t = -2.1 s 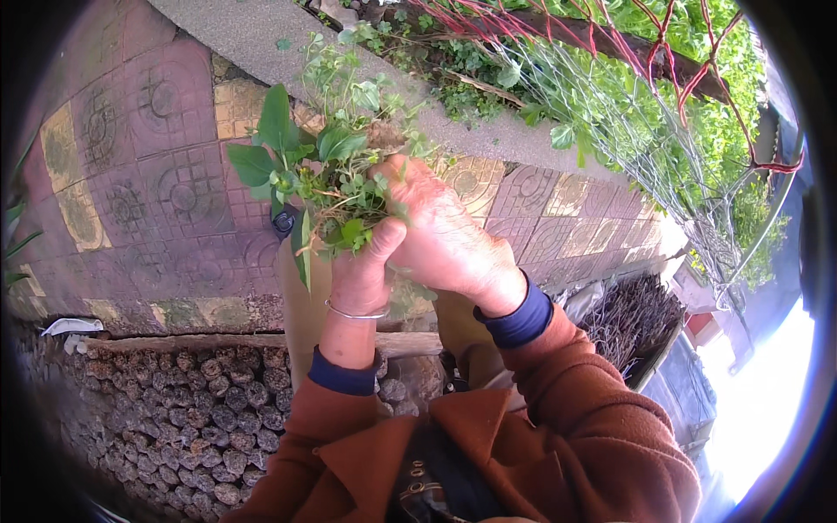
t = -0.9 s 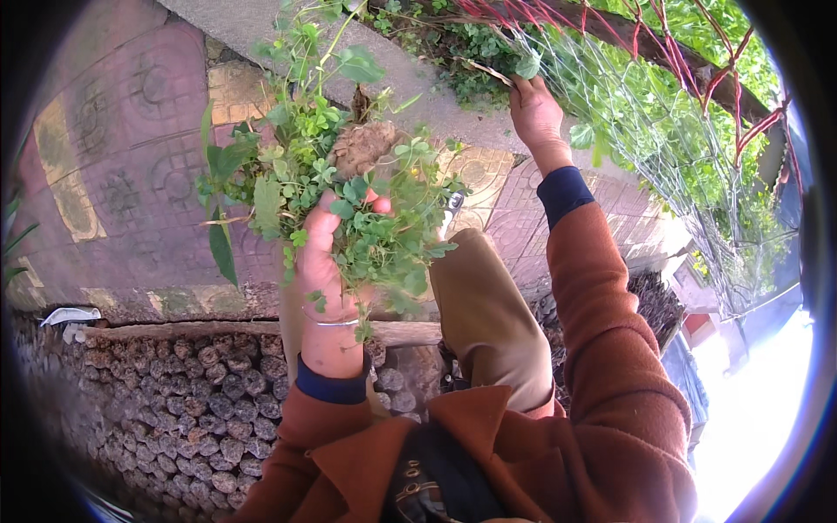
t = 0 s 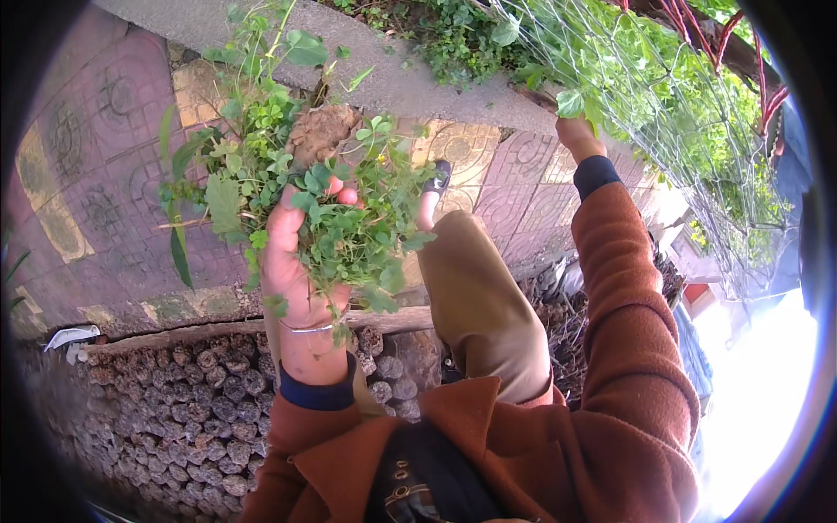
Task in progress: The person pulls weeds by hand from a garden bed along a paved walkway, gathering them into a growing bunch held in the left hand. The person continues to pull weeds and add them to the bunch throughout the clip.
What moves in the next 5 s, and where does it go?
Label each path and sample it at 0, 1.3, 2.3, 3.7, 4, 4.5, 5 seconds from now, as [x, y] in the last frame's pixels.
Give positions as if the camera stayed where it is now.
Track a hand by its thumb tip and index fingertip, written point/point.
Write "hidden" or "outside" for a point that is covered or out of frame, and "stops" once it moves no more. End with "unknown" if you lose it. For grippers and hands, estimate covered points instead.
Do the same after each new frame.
large bunch of leafy weeds: [301, 177] [275, 208] [277, 207] [264, 206] [271, 204] [279, 197] [268, 202]
short wooden stick: [539, 99] [507, 112] hidden hidden hidden hidden hidden
clump of clover weeds: [458, 55] [458, 55] [445, 53] [420, 46] [413, 55] [395, 65] [116, 151]
left hand: [282, 209]/[319, 184] [266, 225]/[304, 210] [270, 228]/[319, 208] [265, 229]/[315, 212] [272, 223]/[319, 213] [280, 219]/[324, 208] [268, 219]/[318, 203]
right hand: [562, 114]/[561, 107] [431, 44]/[462, 32] [503, 57]/[504, 58] [478, 45]/[493, 45] [496, 58]/[509, 70] [496, 83]/[506, 97] [472, 26]/[474, 18]

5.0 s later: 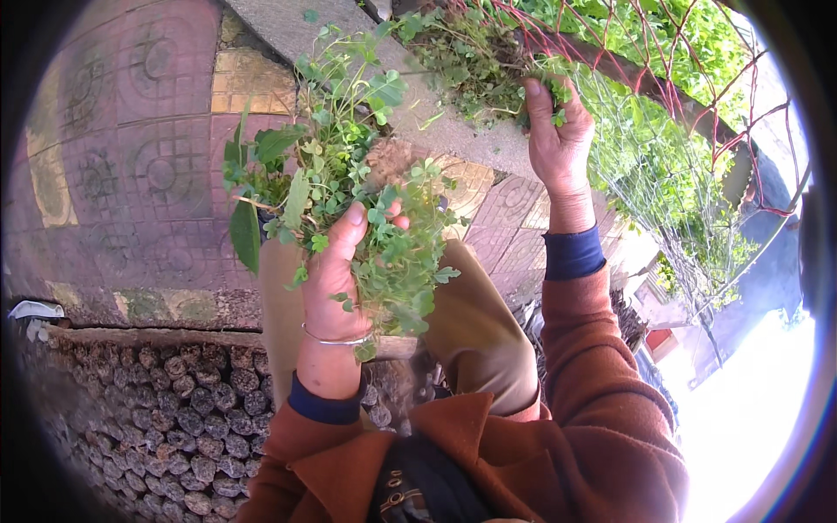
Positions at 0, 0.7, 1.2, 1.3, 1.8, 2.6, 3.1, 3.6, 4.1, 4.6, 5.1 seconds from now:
large bunch of leafy weeds: [344, 190] [321, 177] [320, 180] [322, 178] [320, 157] [332, 159] [344, 162] [341, 160] [341, 166] stops
clump of clover weeds: [487, 68] [469, 62] [475, 54] [473, 56] [361, 127] hidden hidden hidden hidden hidden hidden
handful of small green weeds: hidden hidden hidden hidden hidden [486, 71] [486, 71] [468, 70] [466, 72] [473, 70] [480, 73]
left hand: [344, 204]/[389, 201] [323, 196]/[358, 192] [330, 194]/[362, 189] [331, 191]/[363, 184] [312, 202]/[358, 175] [339, 198]/[374, 186] [351, 194]/[381, 188] [348, 193]/[380, 187] [352, 197]/[380, 190] [352, 204]/[381, 198] [349, 205]/[378, 205]
right hand: [528, 85]/[528, 79] [506, 73]/[505, 69] [514, 72]/[517, 67] [514, 74]/[516, 69] [402, 236]/[379, 199] [434, 305]/[400, 274] [455, 89]/[488, 91] [466, 90]/[474, 93] [472, 89]/[479, 93] [479, 90]/[483, 83] [501, 93]/[500, 86]

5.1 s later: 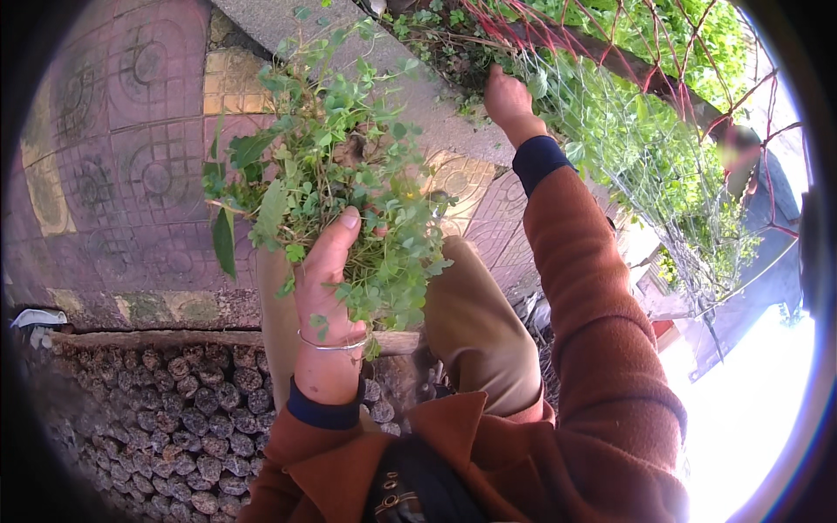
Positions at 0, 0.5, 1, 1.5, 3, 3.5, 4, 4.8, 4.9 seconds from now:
large bunch of leafy weeds: [335, 178] [334, 179] [341, 174] [344, 178] [354, 170] [352, 171] [356, 177] [345, 180] [344, 179]
handful of small green weeds: [476, 68] [468, 69] [460, 97] [480, 71] [491, 95] [523, 140] [478, 107] [493, 98] [495, 94]
left hand: [341, 213]/[372, 211] [342, 211]/[376, 204] [346, 209]/[370, 211] [352, 211]/[373, 208] [364, 212]/[383, 200] [361, 207]/[379, 204] [361, 214]/[384, 206] [355, 214]/[380, 207] [353, 213]/[377, 208]
right hand: [498, 86]/[497, 78] [487, 75]/[487, 78] [447, 121]/[452, 119] [483, 72]/[495, 67] [487, 103]/[489, 105] [519, 144]/[520, 148] [470, 127]/[471, 122] [492, 104]/[501, 105] [496, 102]/[506, 107]

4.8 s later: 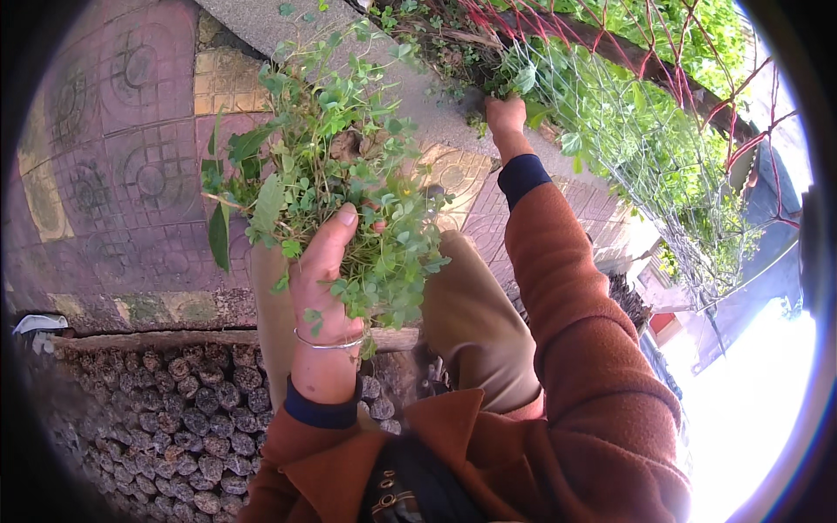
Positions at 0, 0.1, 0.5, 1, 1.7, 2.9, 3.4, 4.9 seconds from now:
large bunch of leafy weeds: [332, 175] [330, 175] [330, 176] [336, 176] [340, 176] [350, 171] [356, 168] [344, 174]
handful of small green weeds: [487, 89] [489, 85] [490, 82] [495, 82] [484, 76] [501, 75] [515, 68] [482, 71]
left hand: [342, 210]/[369, 203] [340, 209]/[366, 203] [337, 212]/[362, 203] [347, 211]/[377, 206] [347, 212]/[373, 205] [359, 202]/[384, 197] [365, 198]/[389, 196] [356, 213]/[371, 201]
right hand: [487, 96]/[497, 97] [491, 94]/[503, 99] [492, 81]/[499, 85] [495, 84]/[501, 87] [476, 82]/[491, 89] [494, 81]/[501, 77] [502, 81]/[500, 85] [477, 99]/[490, 83]

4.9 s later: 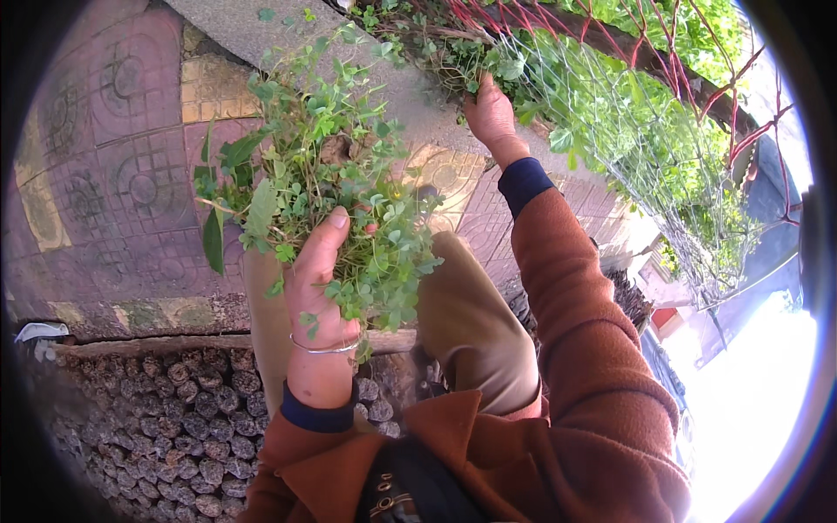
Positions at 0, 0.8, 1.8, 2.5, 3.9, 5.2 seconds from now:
large bunch of leafy weeds: [322, 180] [320, 179] [329, 181] [326, 181] [322, 178] [419, 293]
handful of small green weeds: [471, 68] [489, 70] [461, 98] [483, 71] [448, 55] [513, 313]
left hand: [333, 220]/[351, 207] [329, 217]/[353, 204] [334, 213]/[354, 208] [334, 214]/[349, 211] [324, 207]/[343, 200] [457, 367]/[440, 318]
right hand: [467, 97]/[479, 80] [509, 86]/[508, 81] [479, 127]/[476, 114] [507, 98]/[507, 88] [438, 86]/[447, 92] [472, 400]/[480, 378]

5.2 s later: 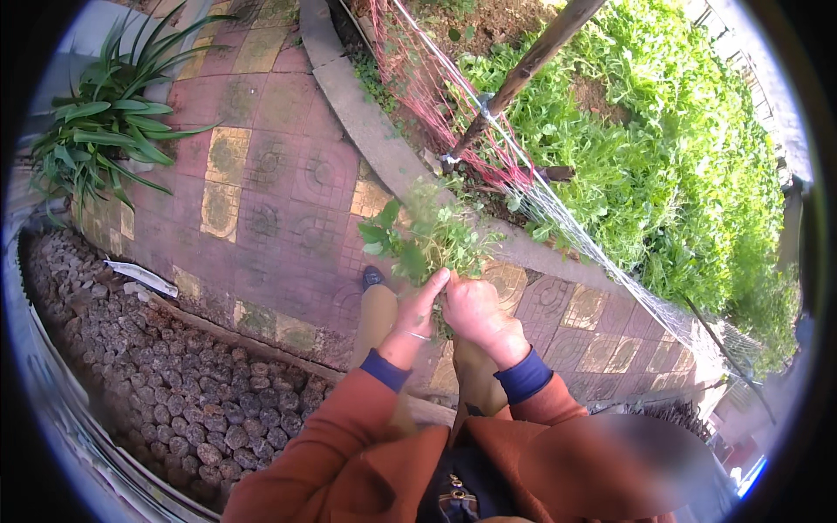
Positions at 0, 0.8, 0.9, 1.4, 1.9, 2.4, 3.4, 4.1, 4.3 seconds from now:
large bunch of leafy weeds: [432, 238] [404, 237] [382, 235] [288, 217] [290, 189] [308, 160] [304, 155] [303, 151] [297, 153]
left hand: [443, 275]/[443, 267] [403, 278]/[427, 271] [379, 276]/[404, 270] [278, 235]/[315, 219] [275, 200]/[295, 184] [292, 170]/[314, 162] [294, 162]/[316, 160] [292, 161]/[311, 157] [287, 163]/[305, 159]
right hand: [448, 295]/[453, 289] [421, 340]/[405, 302] [395, 337]/[369, 303] [330, 224]/[311, 212] [419, 164]/[418, 165] [414, 100]/[430, 95] [419, 112]/[416, 117] [439, 179]/[441, 179] [405, 133]/[406, 133]

